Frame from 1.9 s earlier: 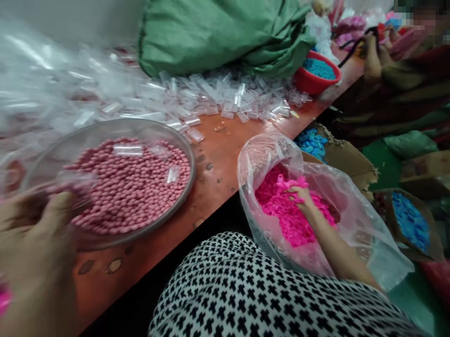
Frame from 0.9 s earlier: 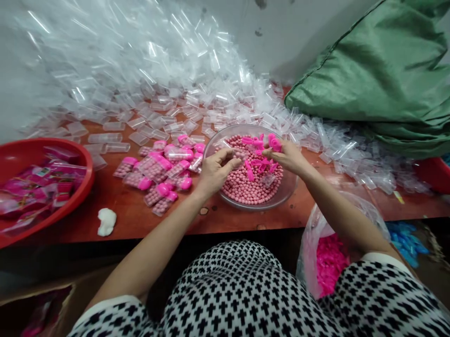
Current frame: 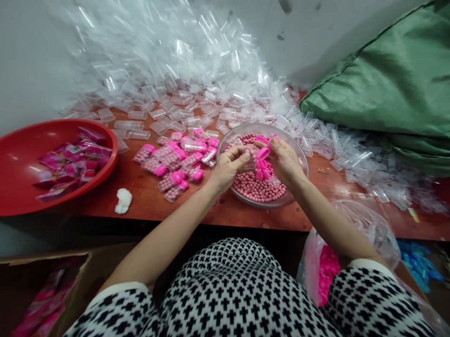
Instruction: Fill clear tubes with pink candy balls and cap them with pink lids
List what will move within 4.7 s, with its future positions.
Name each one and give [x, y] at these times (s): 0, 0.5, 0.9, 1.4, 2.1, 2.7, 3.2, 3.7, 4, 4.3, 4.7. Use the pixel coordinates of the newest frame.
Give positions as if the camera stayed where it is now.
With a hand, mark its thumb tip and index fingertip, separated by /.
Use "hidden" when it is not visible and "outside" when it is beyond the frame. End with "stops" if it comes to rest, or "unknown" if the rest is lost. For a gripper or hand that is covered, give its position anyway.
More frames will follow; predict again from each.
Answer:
clear plastic tube: [247, 156] [248, 158] [249, 162] [249, 163] [250, 170] [250, 162] [255, 167] [232, 143] [182, 134] hidden hidden
clear plastic tube: [237, 146] [237, 146] [237, 146] [237, 146] [237, 146] [237, 146] [237, 146] [237, 146] [237, 146] [237, 146] [254, 149]
pink lid: [263, 153] [254, 146] [257, 153] [264, 142] [259, 165] [258, 152] [264, 162] [238, 134] [188, 125] hidden hidden
left hand: [256, 155]/[252, 154] [253, 153]/[249, 152] [260, 161]/[259, 159] [259, 163]/[262, 159] [258, 170]/[263, 166] [256, 156]/[256, 153] [260, 165]/[261, 161] [232, 139]/[233, 134] [188, 129]/[185, 122] [210, 137]/[211, 130] [222, 151]/[227, 140]
right hand: [272, 136]/[270, 146] [258, 164]/[264, 158] [259, 152]/[257, 146] [266, 151]/[265, 145] [263, 171]/[257, 169] [274, 155]/[267, 144] [267, 156]/[257, 161] [271, 140]/[261, 150] [267, 167]/[269, 168] [240, 149]/[243, 149] [254, 150]/[255, 155]

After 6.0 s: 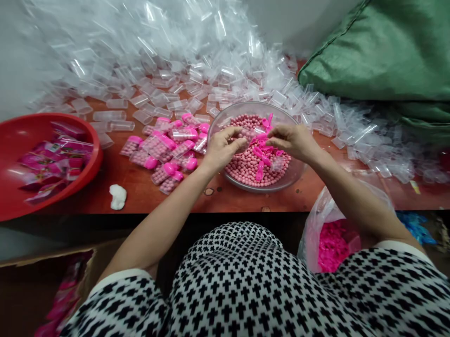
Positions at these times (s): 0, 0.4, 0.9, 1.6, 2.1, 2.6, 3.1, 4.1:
clear plastic tube: [247, 136] [242, 134] [244, 137] [241, 136] [241, 145] [239, 146] [240, 147] [167, 114]
pink lid: hidden hidden hidden [268, 122] [254, 143] [254, 144] [257, 142] [179, 106]
left hand: [250, 140]/[248, 135] [250, 137]/[245, 134] [252, 134]/[249, 135] [250, 138]/[252, 133] [251, 148]/[257, 142] [252, 147]/[257, 142] [252, 146]/[256, 141] [179, 103]/[174, 94]
right hand: [263, 143]/[264, 141] [258, 172]/[257, 172] [249, 145]/[251, 142] [264, 128]/[266, 120] [256, 149]/[253, 147] [255, 150]/[252, 142] [270, 133]/[257, 134] [262, 124]/[262, 124]

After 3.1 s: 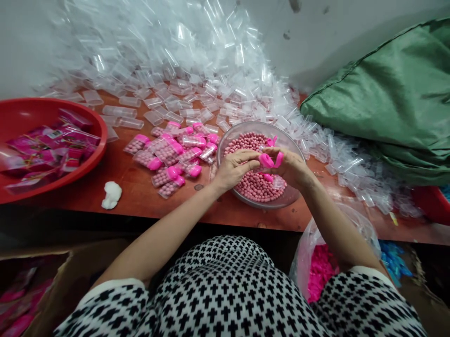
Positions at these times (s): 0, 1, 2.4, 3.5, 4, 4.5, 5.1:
clear plastic tube: [257, 165] [192, 125] hidden hidden hidden hidden hidden
clear plastic tube: hidden hidden [245, 157] [258, 154] [251, 146] [253, 149] [254, 156]
pink lid: [268, 161] [200, 118] hidden hidden hidden hidden hidden
left hand: [263, 164]/[266, 159] [202, 116]/[197, 107] [233, 147]/[236, 140] [257, 157]/[258, 153] [257, 147]/[254, 144] [260, 154]/[257, 148] [260, 161]/[263, 156]
right hand: [282, 156]/[268, 154] [269, 144]/[269, 144] [244, 165]/[246, 162] [266, 155]/[269, 153] [256, 163]/[252, 164] [255, 156]/[255, 149] [263, 158]/[264, 147]

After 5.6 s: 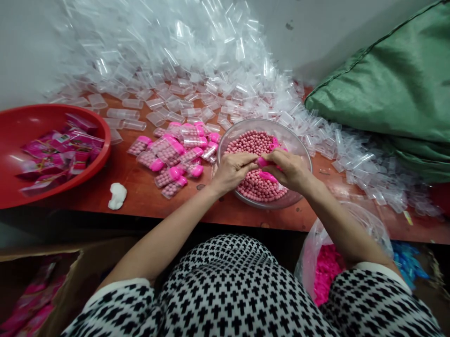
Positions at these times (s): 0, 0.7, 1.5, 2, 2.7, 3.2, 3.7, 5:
clear plastic tube: [283, 183] [283, 183] [283, 183] [283, 183] [283, 183] [272, 178] [260, 159] [260, 158]
pink lid: [262, 162] [261, 148] [263, 161] hidden hidden hidden hidden hidden
left hand: [260, 165]/[264, 164] [259, 155]/[261, 148] [258, 163]/[263, 159] unknown
right hand: [262, 166]/[263, 167] [274, 168]/[270, 147] [260, 155]/[258, 161] [271, 175]/[269, 171] [289, 168]/[284, 168] [273, 181]/[270, 179] [260, 174]/[264, 166] [286, 169]/[284, 174]

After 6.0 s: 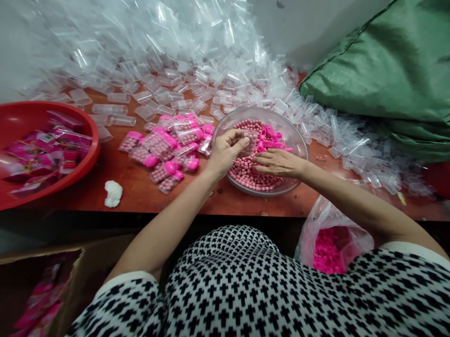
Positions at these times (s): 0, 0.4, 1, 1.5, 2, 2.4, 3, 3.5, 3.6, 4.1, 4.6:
clear plastic tube: [249, 139] [249, 142] [252, 152] [251, 160] [249, 156] [246, 145] [252, 153] [245, 142] [220, 130] hidden hidden
clear plastic tube: hidden hidden hidden hidden hidden hidden hidden hidden hidden [302, 149] [263, 161]
pink lid: hidden hidden [262, 150] [260, 158] [258, 154] [256, 135] [261, 149] [250, 134] [226, 120] hidden hidden
left hand: [255, 140]/[249, 137] [254, 143]/[254, 138] [258, 155]/[262, 153] [255, 161]/[261, 159] [253, 157]/[258, 160] [254, 143]/[254, 138] [255, 153]/[260, 144] [245, 140]/[248, 132] [223, 127]/[221, 118] [217, 125]/[214, 115] [238, 138]/[242, 129]
right hand: [261, 167]/[256, 170] [262, 172]/[263, 173] [263, 155]/[261, 152] [261, 162]/[260, 161] [257, 160]/[252, 152] [264, 152]/[267, 125] [261, 145]/[250, 149] [271, 132]/[260, 134] [303, 122]/[290, 124] [297, 152]/[300, 151] [268, 163]/[265, 166]

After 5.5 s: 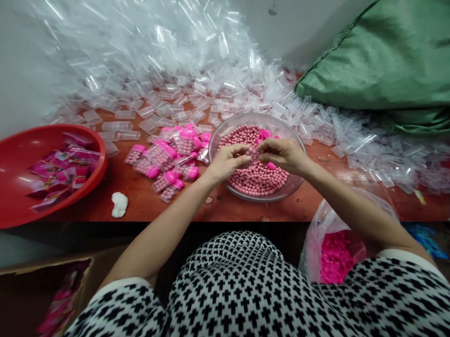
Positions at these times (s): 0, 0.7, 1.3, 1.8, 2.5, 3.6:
clear plastic tube: [253, 154] [247, 148] [246, 147] [248, 152] [248, 157] [243, 155]
left hand: [255, 159]/[254, 155] [253, 153]/[250, 147] [252, 152]/[249, 146] [253, 151]/[252, 151] [252, 158]/[256, 153] [248, 152]/[251, 147]
right hand: [258, 158]/[257, 155] [269, 165]/[269, 163] [263, 173]/[263, 174] [248, 160]/[248, 151] [257, 158]/[255, 145] [272, 152]/[264, 135]

